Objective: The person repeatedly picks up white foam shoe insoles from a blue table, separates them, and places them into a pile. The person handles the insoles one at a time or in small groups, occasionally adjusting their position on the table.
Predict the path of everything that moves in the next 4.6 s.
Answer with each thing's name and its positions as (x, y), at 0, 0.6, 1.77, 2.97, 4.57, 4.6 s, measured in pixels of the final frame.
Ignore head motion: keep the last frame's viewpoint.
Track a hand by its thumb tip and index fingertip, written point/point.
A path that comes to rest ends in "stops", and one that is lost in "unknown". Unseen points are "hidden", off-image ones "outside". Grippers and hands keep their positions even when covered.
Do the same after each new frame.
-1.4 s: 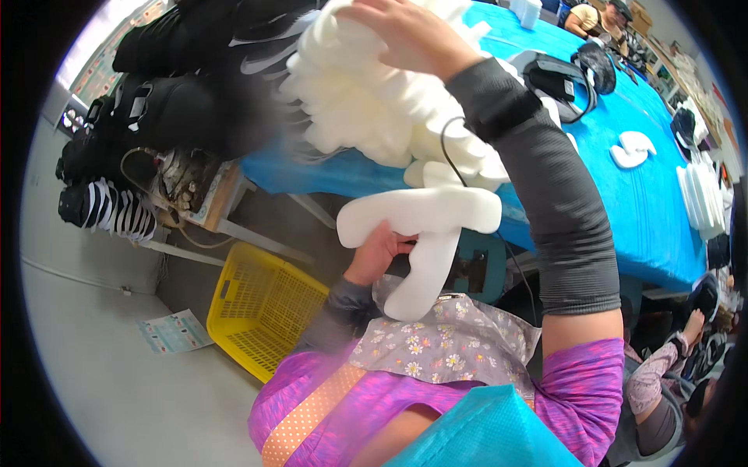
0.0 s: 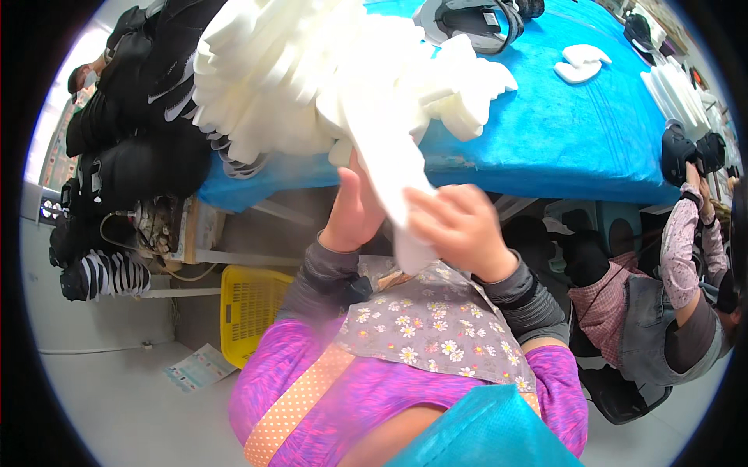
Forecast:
white foam insoles (small bunch): (386, 158) (437, 21) (367, 58) stops
wavy white foam pieces: (581, 63) (581, 63) (581, 63) (573, 52) (549, 138) (547, 138)
left hand: (362, 160)/(387, 130) (433, 29)/(423, 4) (465, 119)/(463, 87) (479, 111)/(472, 80) (508, 123)/(508, 70) (507, 121)/(506, 71)
right hand: (433, 226)/(429, 217) (485, 87)/(482, 91) (541, 70)/(553, 55) (576, 67)/(574, 64) (608, 210)/(600, 193) (606, 207)/(599, 191)

